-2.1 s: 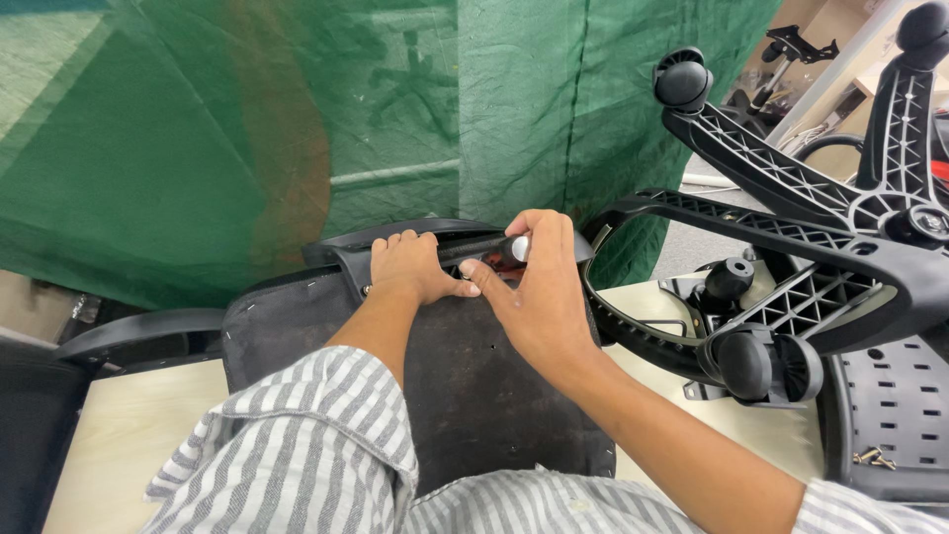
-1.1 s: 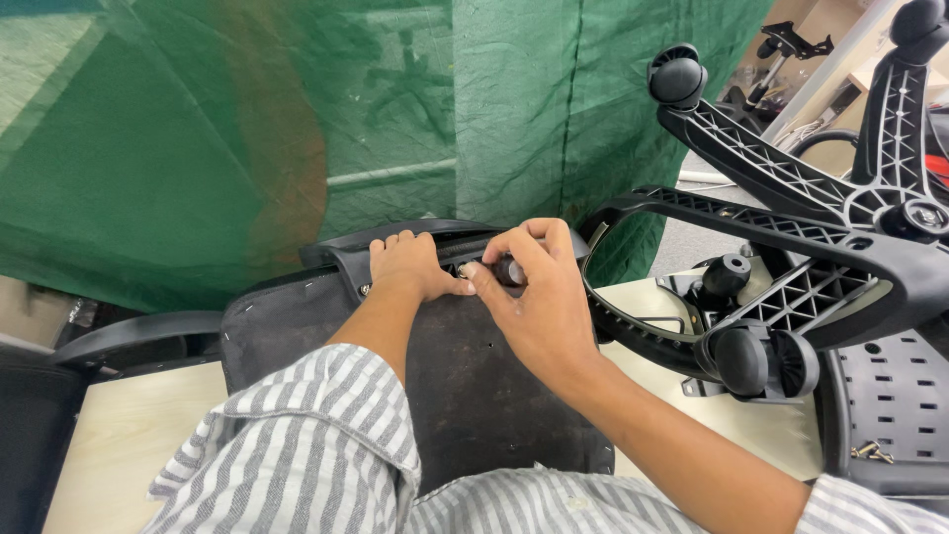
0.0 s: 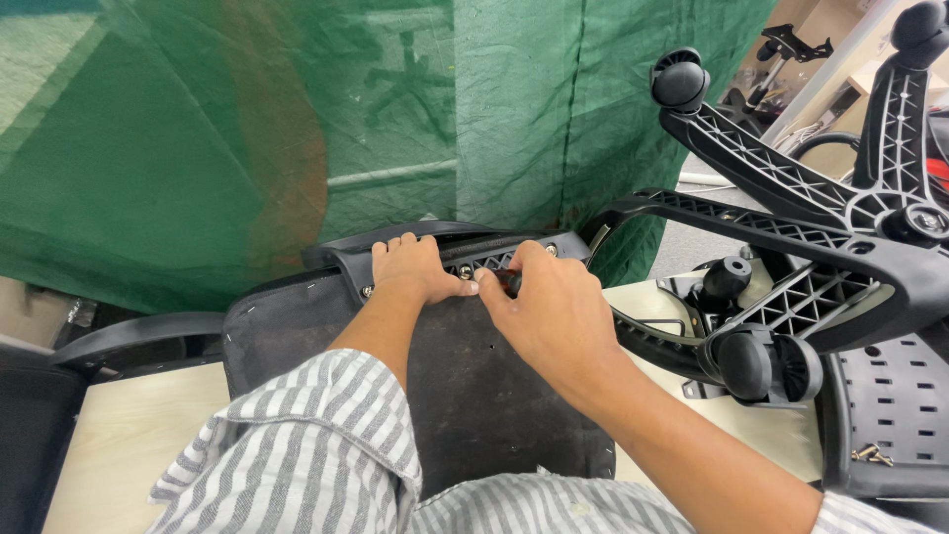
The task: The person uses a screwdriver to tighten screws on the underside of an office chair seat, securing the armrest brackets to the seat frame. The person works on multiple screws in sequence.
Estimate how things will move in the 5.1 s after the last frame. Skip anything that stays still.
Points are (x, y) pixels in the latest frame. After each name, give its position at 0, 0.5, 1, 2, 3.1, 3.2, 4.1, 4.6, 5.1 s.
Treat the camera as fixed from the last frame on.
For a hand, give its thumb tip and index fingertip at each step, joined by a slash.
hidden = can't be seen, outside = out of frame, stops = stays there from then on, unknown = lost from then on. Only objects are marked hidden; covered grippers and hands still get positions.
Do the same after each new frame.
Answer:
left hand: (477, 293)/(428, 259) (467, 289)/(429, 259) (467, 289)/(429, 260) (466, 289)/(430, 258) (468, 285)/(429, 259) (465, 289)/(431, 259) (461, 280)/(430, 256) (458, 277)/(431, 243) (453, 278)/(427, 248)
right hand: (485, 279)/(520, 281) (516, 301)/(520, 266) (498, 264)/(526, 258) (491, 263)/(522, 270) (478, 282)/(518, 262) (482, 259)/(516, 264) (481, 277)/(501, 242) (486, 271)/(501, 254) (503, 289)/(501, 259)

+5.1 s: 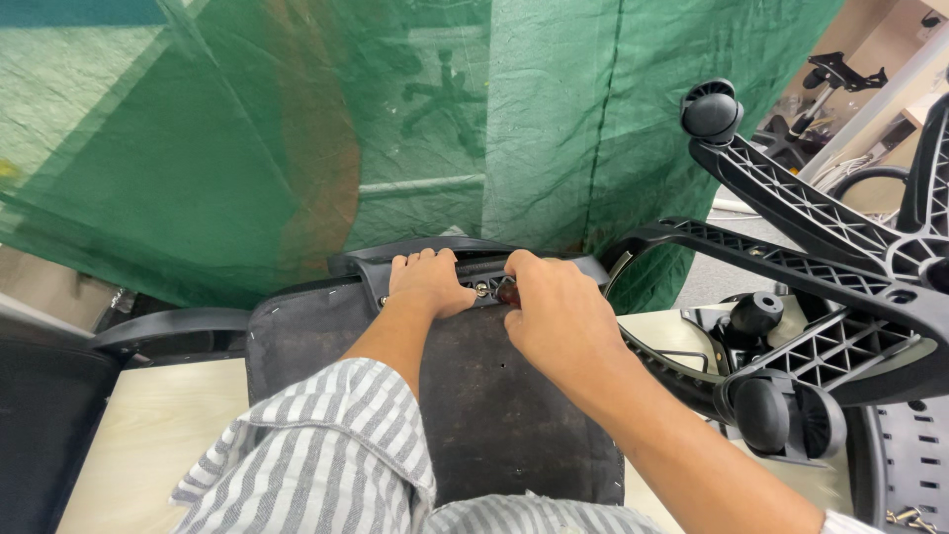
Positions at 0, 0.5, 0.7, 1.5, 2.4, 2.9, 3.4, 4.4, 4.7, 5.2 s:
screwdriver with red and black handle: (509, 292) (517, 286) (517, 286) (526, 284) (515, 283) (509, 290) (519, 287) (515, 291) (523, 286) (505, 291)
right hand: (519, 312)/(518, 282) (508, 280)/(530, 286) (512, 287)/(525, 287) (518, 276)/(550, 291) (506, 280)/(537, 298) (521, 303)/(518, 287) (508, 274)/(539, 298) (515, 300)/(530, 284) (513, 285)/(536, 277) (513, 304)/(503, 281)

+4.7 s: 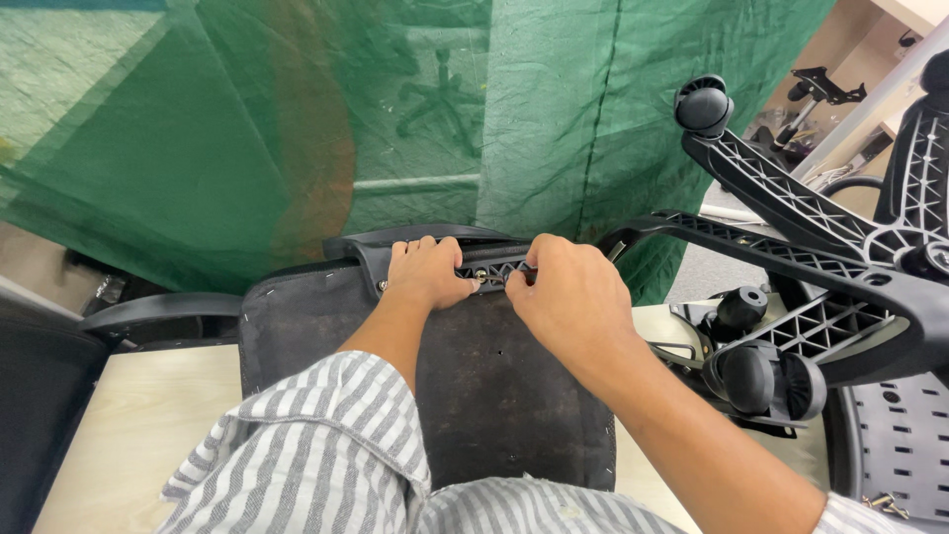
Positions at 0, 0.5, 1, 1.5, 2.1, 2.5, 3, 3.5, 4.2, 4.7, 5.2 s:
screwdriver with red and black handle: (526, 273) (509, 277) (517, 274) (512, 271) (510, 259) (513, 267) (534, 278) (504, 282) (519, 281) (524, 278) (528, 292)
right hand: (517, 272)/(540, 264) (517, 290)/(508, 267) (497, 267)/(528, 269) (518, 282)/(516, 247) (478, 268)/(525, 232) (508, 285)/(508, 240) (510, 271)/(542, 252) (489, 304)/(511, 261) (501, 284)/(518, 261) (527, 290)/(539, 252) (502, 293)/(523, 264)

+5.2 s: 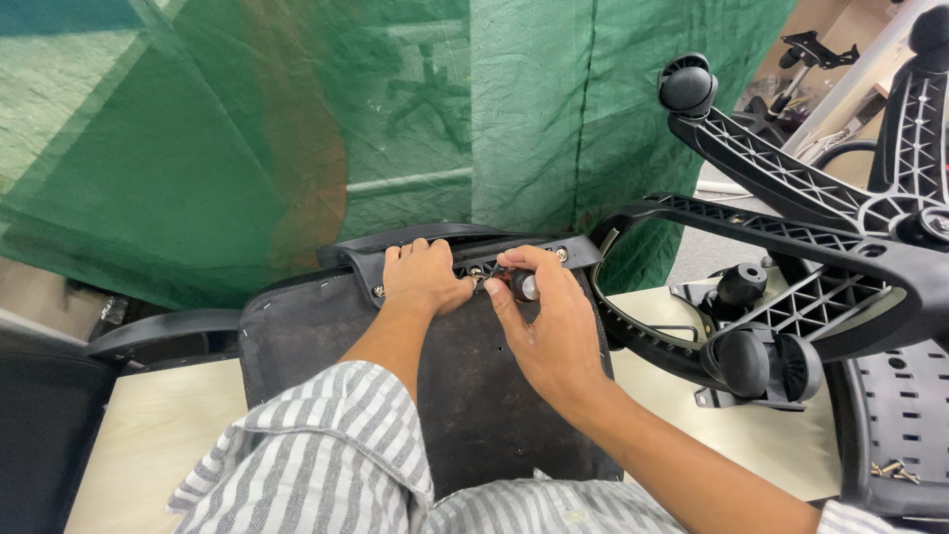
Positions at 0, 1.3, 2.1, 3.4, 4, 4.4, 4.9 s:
screwdriver with red and black handle: (516, 282) (502, 301) (501, 287) (473, 225) (472, 219) (475, 229) (466, 214)
brass-colored screw: (476, 271) (474, 275) (468, 278) (465, 269) (461, 273) (459, 275) (455, 279)
left hand: (473, 283)/(441, 262) (478, 288)/(468, 272) (465, 281)/(463, 273) (468, 280)/(461, 267) (469, 277)/(456, 277) (472, 274)/(457, 283) (463, 277)/(450, 284)
right hand: (490, 285)/(509, 254) (483, 303)/(486, 280) (492, 291)/(497, 281) (480, 234)/(482, 212) (471, 233)/(482, 211) (483, 229)/(483, 214) (453, 205)/(482, 206)

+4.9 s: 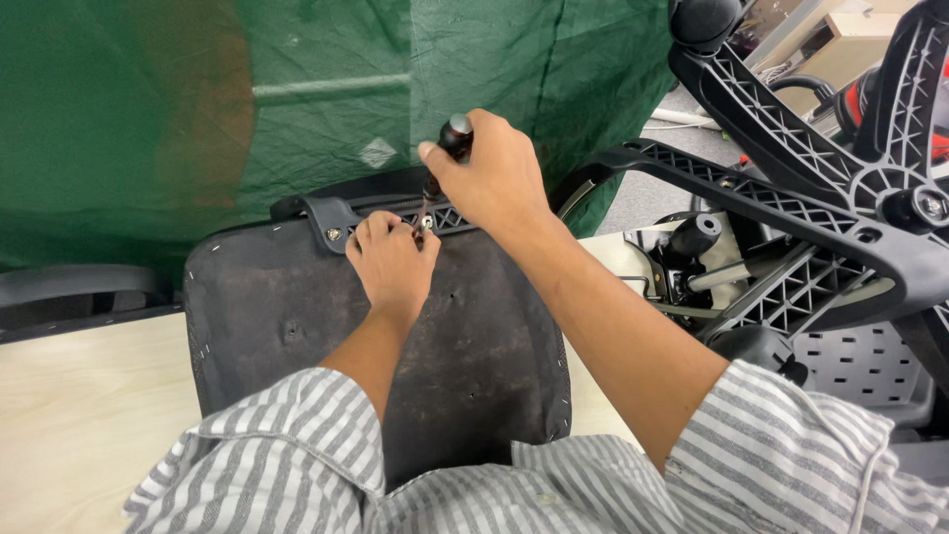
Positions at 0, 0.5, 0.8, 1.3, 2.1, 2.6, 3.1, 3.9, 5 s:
screwdriver with red and black handle: (442, 163) (468, 252) (505, 326) (523, 366) (595, 387) (704, 416) (811, 443) (848, 447) (756, 470)
brass-colored screw: (418, 233) (429, 289) (425, 306) (480, 323) (541, 347) (666, 375) (782, 391) (819, 388) hidden
left hand: (427, 232)/(412, 239) (425, 289)/(414, 278) (420, 312)/(407, 303) (475, 328)/(463, 317) (550, 360)/(526, 343) (676, 385)/(657, 367) (802, 400)/(775, 389) (832, 411)/(799, 372) (769, 423)/(751, 426)
right hand: (426, 151)/(460, 154) (490, 188)/(500, 203) (489, 259)/(498, 269) (491, 312)/(491, 321) (544, 337)/(553, 352) (671, 365)/(666, 366) (782, 384)/(777, 390) (829, 399)/(825, 402) (775, 400)/(762, 402)

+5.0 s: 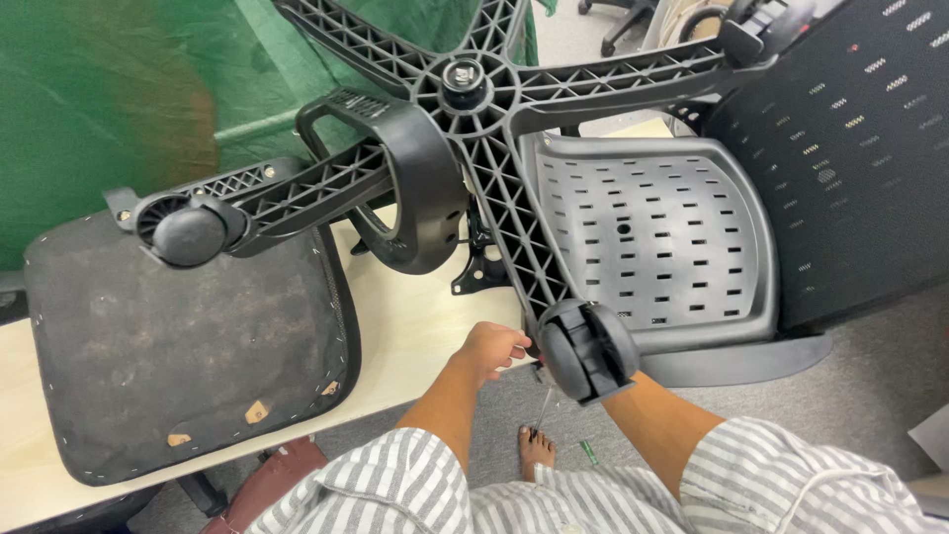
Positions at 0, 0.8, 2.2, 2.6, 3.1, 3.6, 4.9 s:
screwdriver with red and black handle: (547, 389) (384, 256) (285, 214) (284, 201) (286, 185) (309, 163) (299, 144)
left hand: (523, 334)/(528, 343) (352, 319)/(358, 330) (293, 226)/(313, 234) (292, 209)/(305, 220) (314, 200)/(325, 207) (309, 187)/(303, 167) (289, 236)/(284, 187)
right hand: (563, 317)/(561, 323) (354, 240)/(370, 260) (267, 218)/(286, 212) (272, 209)/(285, 197) (271, 192)/(293, 177) (295, 171)/(317, 155) (293, 120)/(307, 151)

